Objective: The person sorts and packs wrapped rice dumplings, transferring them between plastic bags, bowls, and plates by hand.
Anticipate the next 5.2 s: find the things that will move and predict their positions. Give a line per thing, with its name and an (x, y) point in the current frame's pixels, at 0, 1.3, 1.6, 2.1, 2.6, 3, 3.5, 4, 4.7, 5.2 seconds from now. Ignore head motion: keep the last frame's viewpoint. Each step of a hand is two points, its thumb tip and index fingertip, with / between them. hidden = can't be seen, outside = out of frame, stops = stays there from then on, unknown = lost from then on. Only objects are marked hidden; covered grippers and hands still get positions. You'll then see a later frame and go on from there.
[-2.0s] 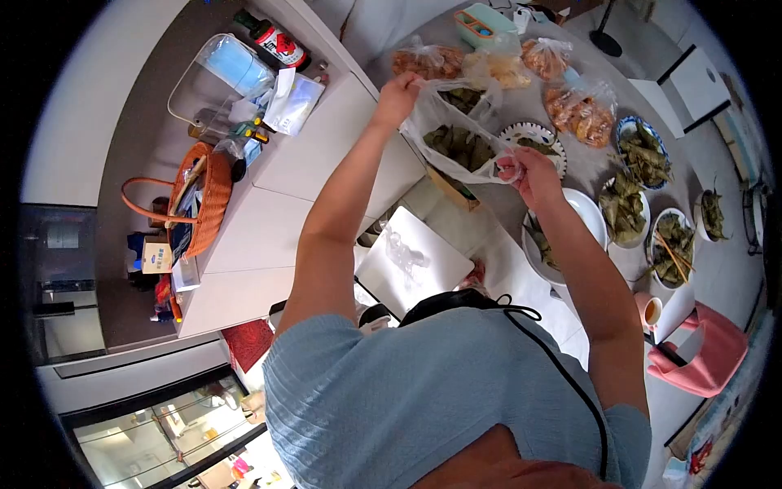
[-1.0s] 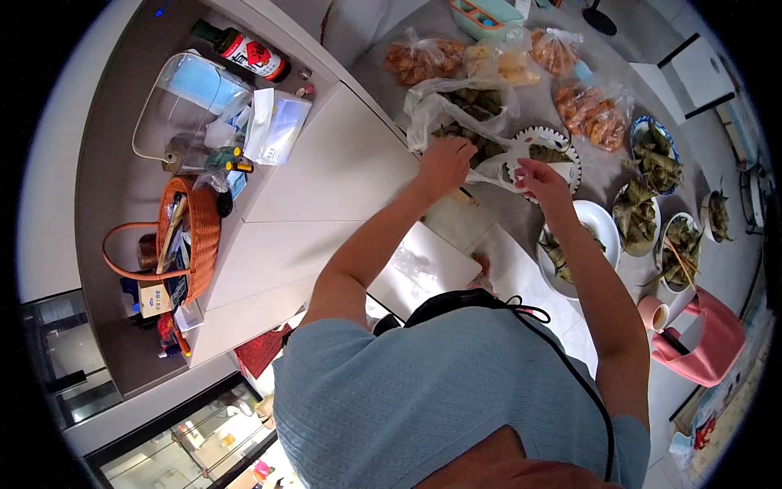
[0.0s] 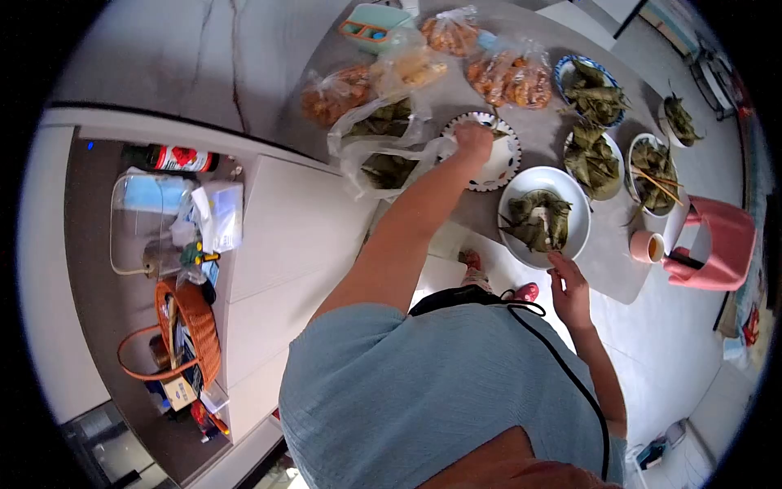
translucent plastic bag of dumplings: (389, 169) (389, 171) (407, 171) (400, 167) (404, 169) (403, 168) (405, 171) (405, 171) (400, 171) (393, 166)
leaf-wrapped rice dumpling: (492, 132) (390, 176) (419, 170) (413, 171) (413, 171) hidden hidden hidden hidden hidden
left hand: (480, 143)/(479, 135) (396, 178)/(386, 159) (416, 178)/(412, 160) (365, 160)/(359, 136) (406, 177)/(399, 160) (397, 180)/(381, 174) (378, 193)/(375, 181) (378, 183)/(376, 170) (363, 160)/(362, 145) (339, 147)/(342, 141)
right hand: (556, 273)/(552, 259) (431, 164)/(431, 170) (454, 158)/(442, 160) (453, 162)/(442, 157) (453, 170)/(449, 153) (454, 176)/(445, 156) (457, 156)/(446, 146) (481, 174)/(471, 158) (506, 208)/(500, 189) (402, 174)/(402, 174)

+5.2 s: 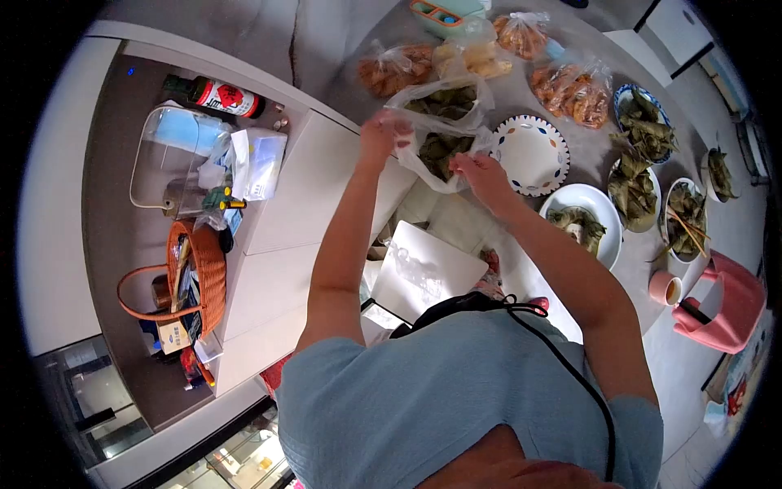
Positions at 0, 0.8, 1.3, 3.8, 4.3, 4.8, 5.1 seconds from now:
left hand: (396, 118)/(400, 113) (399, 138)/(406, 133) (442, 128)/(437, 111) unknown
right hand: (456, 159)/(455, 160) (480, 165)/(476, 174) (490, 163)/(486, 160) unknown

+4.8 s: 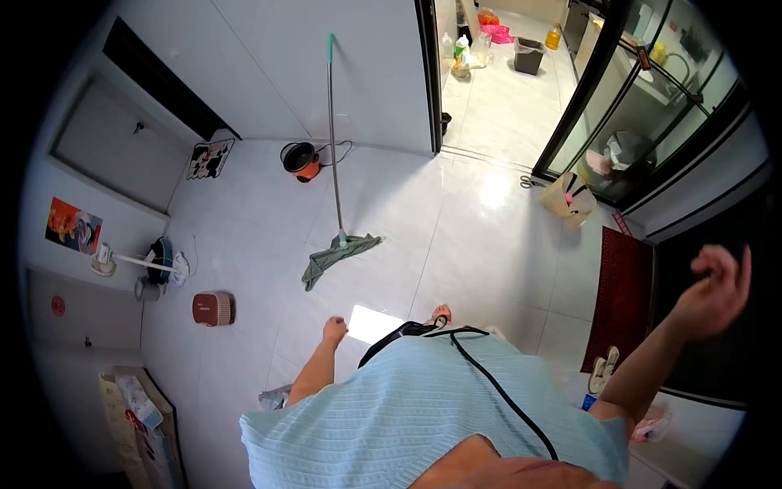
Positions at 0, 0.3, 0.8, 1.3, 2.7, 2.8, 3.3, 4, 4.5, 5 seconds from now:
black-framed sliding glass door: (629, 104) (629, 104) (621, 65) (600, 81) (513, 46) (508, 46) (486, 48) hidden hidden hidden
left hand: (341, 322)/(342, 319) (357, 253)/(358, 250) (390, 197)/(385, 200) (396, 215)/(394, 219) (412, 248)/(409, 252) (418, 252)/(415, 255) (441, 270)/(438, 272) (525, 309)/(522, 309) (525, 405)/(521, 406) (483, 469)/(482, 468)
right hand: (727, 282)/(735, 245) (661, 103)/(656, 95) (605, 52)/(609, 58) (593, 43)/(603, 50) (478, 7)/(491, 12) (470, 5)/(480, 10) (446, 11)/(441, 13) (443, 130)/(445, 131) (401, 271)/(401, 271) (355, 344)/(356, 341)

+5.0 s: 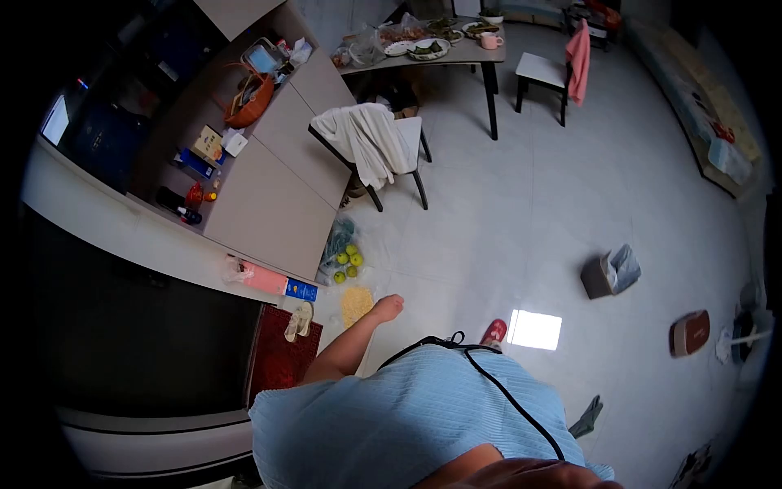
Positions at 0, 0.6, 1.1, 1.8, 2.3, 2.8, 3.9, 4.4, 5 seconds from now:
leaf-wrapped rice dumpling: hidden (419, 52) (419, 52) (419, 52) (421, 49) (436, 40) stops
leaf-wrapped rice dumpling: hidden hidden hidden (421, 48) (421, 48) (421, 48) (425, 44) (430, 43) (435, 40)
left hand: (401, 305)/(402, 301) (418, 197)/(417, 197) (445, 79)/(443, 78) (430, 44)/(425, 40) (425, 51)/(425, 46) (441, 36)/(433, 36) (427, 42)/(420, 47) (430, 35)/(431, 41) (437, 39)/(436, 36)
right hand: (544, 406)/(543, 407) (576, 224)/(574, 227) (570, 196)/(571, 199) (554, 98)/(553, 102) (518, 75)/(519, 81) (521, 73)/(522, 77) (523, 84)/(524, 88) stops

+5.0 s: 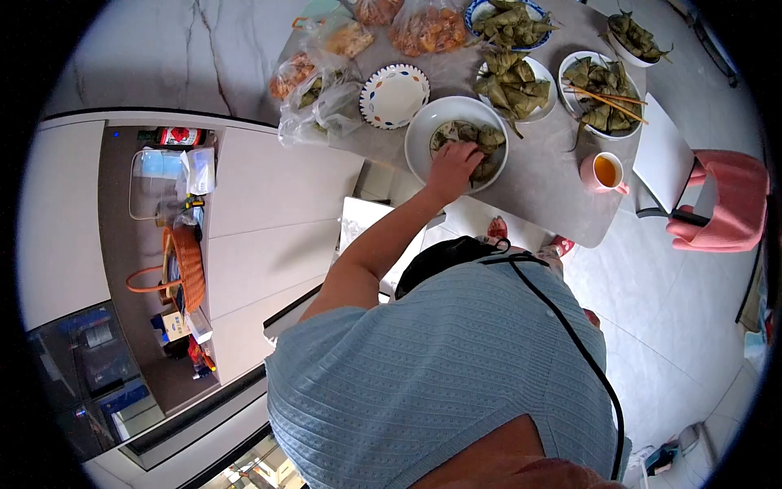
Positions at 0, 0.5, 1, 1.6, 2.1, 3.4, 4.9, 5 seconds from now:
leaf-wrapped rice dumpling: (470, 161) (463, 142) (455, 139) (449, 132) (445, 141) stops
pink mug: (601, 172) (601, 172) (601, 172) (601, 172) (601, 172) (601, 172) (579, 173) (571, 172)
left hand: (474, 166)/(475, 151) (475, 157)/(470, 139) (462, 147)/(454, 142) (442, 141)/(442, 135) (451, 159)/(440, 155) (428, 140)/(423, 138) (400, 240)/(398, 241) (399, 241)/(399, 239)
right hand: (582, 311)/(580, 309) (581, 303)/(580, 300) (585, 297)/(583, 295) (585, 298)/(581, 297) (585, 297)/(584, 295) (584, 298)/(582, 297) (595, 189)/(592, 193) (586, 187)/(583, 193)

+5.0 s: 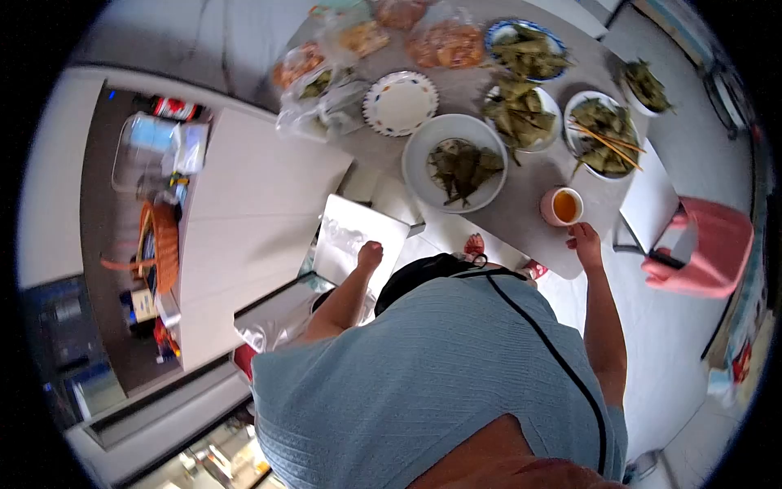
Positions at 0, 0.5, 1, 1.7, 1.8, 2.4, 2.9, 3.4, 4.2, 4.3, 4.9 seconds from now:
translucent plastic bag of dumplings: (324, 115) (324, 115) (325, 119) (331, 130) stops
pink mug: (562, 207) (533, 203) stops
empty clear plastic bag: (346, 235) (346, 235) (346, 235) (346, 235) (346, 235) (346, 235) (346, 235) (338, 237) (289, 262) (283, 263) (360, 247)
left hand: (381, 248)/(381, 246) (377, 250)/(374, 245) (350, 121)/(334, 117) (362, 143)/(356, 129) (364, 142)/(352, 127) (352, 244)/(338, 237) (371, 307)/(364, 303) (364, 245)/(361, 244) (286, 273)/(277, 268) (284, 269)/(275, 263) (320, 245)/(311, 228)
right hand: (575, 224)/(570, 228) (548, 216)/(545, 222) (560, 235)/(562, 227) (564, 262)/(565, 255) (563, 262)/(566, 254) (562, 269)/(562, 262) (560, 282)/(557, 278) (513, 304)/(513, 301) (457, 274)/(457, 272) (443, 273)/(443, 268) (367, 256)/(361, 252)

